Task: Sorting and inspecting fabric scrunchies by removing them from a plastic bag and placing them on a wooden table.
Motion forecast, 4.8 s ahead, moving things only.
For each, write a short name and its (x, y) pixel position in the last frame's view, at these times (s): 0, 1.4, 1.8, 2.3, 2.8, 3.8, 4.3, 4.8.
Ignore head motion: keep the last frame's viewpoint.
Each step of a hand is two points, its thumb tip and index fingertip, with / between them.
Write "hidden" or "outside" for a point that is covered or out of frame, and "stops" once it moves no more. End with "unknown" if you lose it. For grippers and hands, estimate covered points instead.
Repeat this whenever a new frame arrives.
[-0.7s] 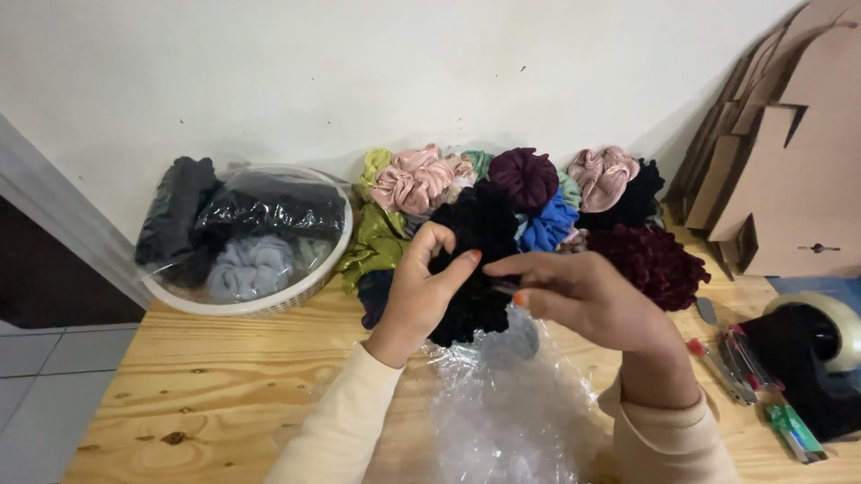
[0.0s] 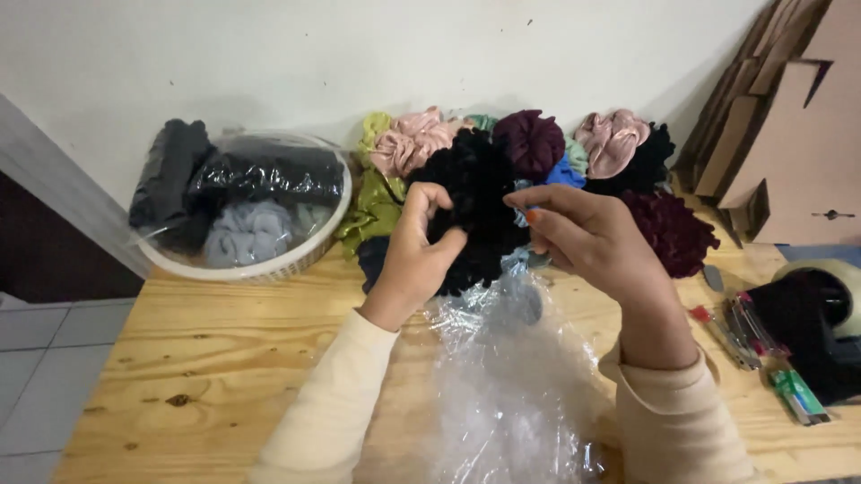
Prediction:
black ruffled scrunchie: (468, 211) (457, 220) (459, 222) (456, 226) (452, 224) (460, 234) stops
small metal thread snips: (526, 216) (488, 234) (506, 225) (493, 236) (493, 235) (484, 233) (505, 227) (499, 240)
left hand: (460, 231)/(449, 204) (452, 260)/(443, 212) (447, 256)/(438, 205) (454, 256)/(438, 219) (459, 242)/(426, 214) (468, 246)/(449, 240) (458, 246)/(439, 237) (449, 247)/(436, 232)
right hand: (536, 215)/(516, 201) (497, 245)/(478, 229) (515, 229)/(489, 215) (502, 247)/(481, 229) (506, 242)/(485, 227) (500, 243)/(482, 228) (519, 246)/(494, 206) (510, 253)/(486, 230)

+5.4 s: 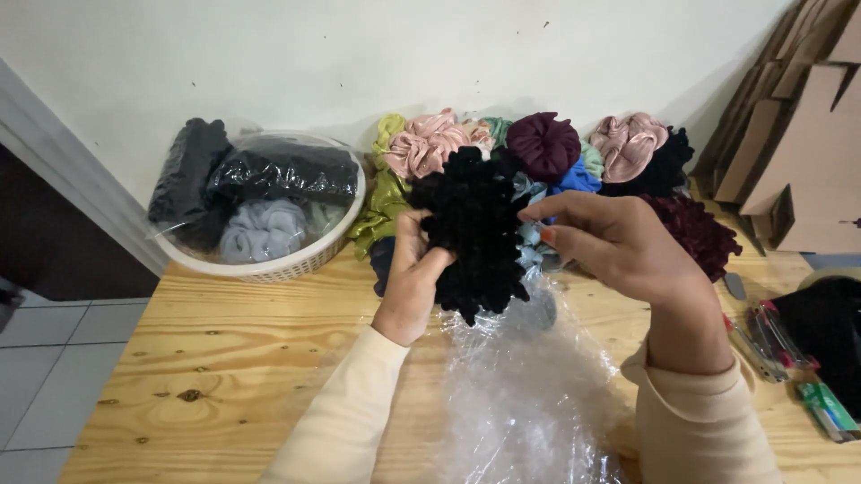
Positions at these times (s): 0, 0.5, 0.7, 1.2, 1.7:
small metal thread snips: (540, 227) (509, 263) (509, 259) (518, 255) (508, 283)
left hand: (452, 254)/(438, 225) (467, 255)/(459, 223) (472, 241)/(464, 217) (476, 248)/(451, 197) (465, 236)/(439, 210)
right hand: (554, 238)/(527, 218) (517, 271)/(492, 239) (517, 268)/(493, 239) (529, 268)/(498, 236) (511, 281)/(474, 263)

